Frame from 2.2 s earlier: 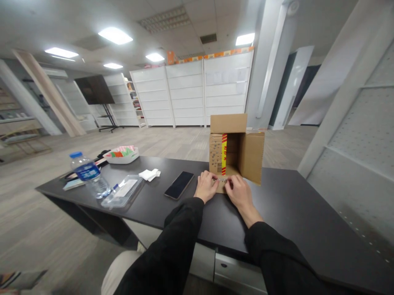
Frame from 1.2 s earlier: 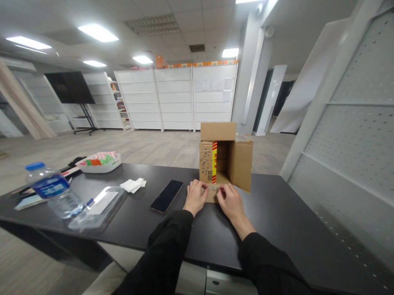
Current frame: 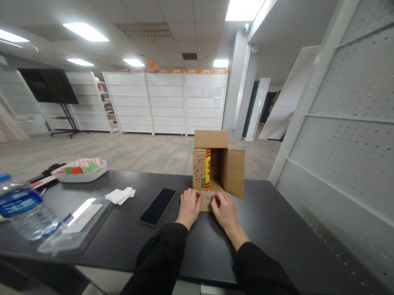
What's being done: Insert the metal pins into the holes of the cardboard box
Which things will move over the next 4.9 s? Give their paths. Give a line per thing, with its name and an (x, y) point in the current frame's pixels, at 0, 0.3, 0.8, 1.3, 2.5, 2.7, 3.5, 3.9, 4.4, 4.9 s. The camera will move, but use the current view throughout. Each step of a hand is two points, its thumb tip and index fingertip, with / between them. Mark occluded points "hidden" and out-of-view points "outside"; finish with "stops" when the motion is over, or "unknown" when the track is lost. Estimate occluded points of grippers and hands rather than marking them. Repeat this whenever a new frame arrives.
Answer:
left hand: (200, 197)/(200, 197) (200, 197)/(200, 198) (200, 197)/(200, 198) (201, 198)/(201, 199) (199, 199)/(200, 199) (199, 198)/(200, 199) (201, 217)/(204, 218) (200, 225)/(204, 225) (202, 228)/(203, 228) (205, 229)/(205, 227)

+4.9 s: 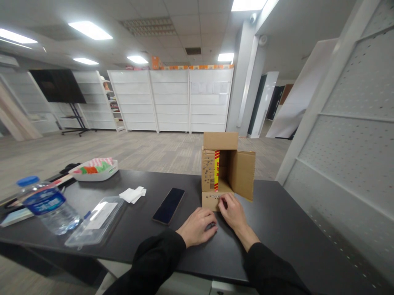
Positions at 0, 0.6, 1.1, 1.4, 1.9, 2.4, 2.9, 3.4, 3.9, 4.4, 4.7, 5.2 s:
left hand: (216, 228)/(216, 226) (215, 204)/(219, 201) (214, 204)/(218, 199) (212, 203)/(216, 198) (212, 200)/(216, 197) (213, 198)/(215, 196) (212, 199)/(216, 194) (212, 200)/(216, 195) (215, 202)/(218, 200) stops

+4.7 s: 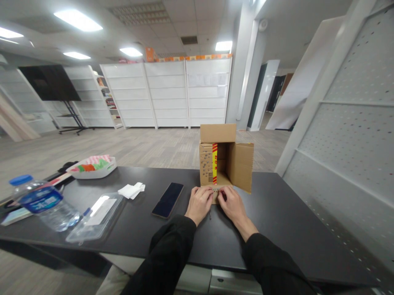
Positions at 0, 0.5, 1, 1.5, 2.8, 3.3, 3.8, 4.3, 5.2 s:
thin metal pin: hidden (215, 193) hidden hidden hidden hidden (212, 214) stops
left hand: (212, 195)/(215, 194) (211, 196)/(215, 194) (213, 213)/(219, 212) (214, 218)/(218, 218) (213, 219)/(217, 222) (213, 219)/(217, 221) (209, 210)/(213, 210) (195, 194)/(197, 194) (196, 194)/(192, 201)

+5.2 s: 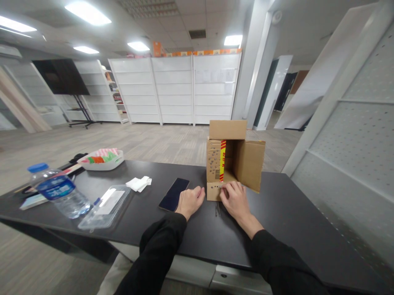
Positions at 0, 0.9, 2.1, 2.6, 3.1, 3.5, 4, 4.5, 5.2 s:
thin metal pin: hidden hidden hidden (220, 190) (223, 209) stops
right hand: (224, 190)/(222, 190) (220, 188)/(220, 188) (219, 186)/(217, 187) (222, 194)/(219, 195) (228, 215)/(224, 218) (226, 217)/(221, 220) (226, 216)/(220, 219) (226, 216)/(220, 219) (229, 209)/(224, 207)

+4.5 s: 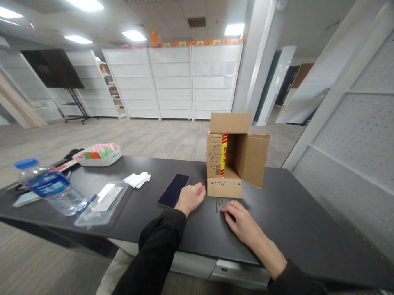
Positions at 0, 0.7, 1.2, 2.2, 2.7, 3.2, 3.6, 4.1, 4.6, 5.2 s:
thin metal pin: hidden hidden hidden hidden hidden hidden hidden hidden (220, 183) (228, 200)
right hand: (227, 212)/(221, 215) (230, 205)/(225, 203) (226, 186)/(222, 184) (223, 184)/(221, 182) (223, 182)/(221, 182) (223, 183)/(222, 182) (223, 184)/(221, 185) (222, 185)/(221, 185) (223, 185)/(222, 187) (231, 207)/(230, 210)

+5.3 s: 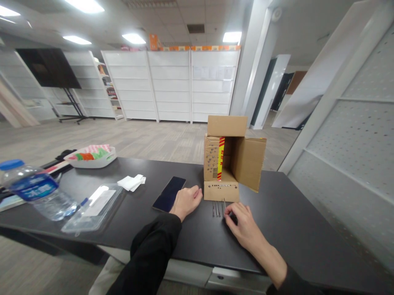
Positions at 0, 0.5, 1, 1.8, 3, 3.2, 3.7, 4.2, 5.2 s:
right hand: (228, 214)/(227, 217) (226, 218)/(225, 221) (227, 217)/(224, 219) (225, 216)/(224, 220) (224, 195)/(222, 193) (222, 189)/(219, 186) stops

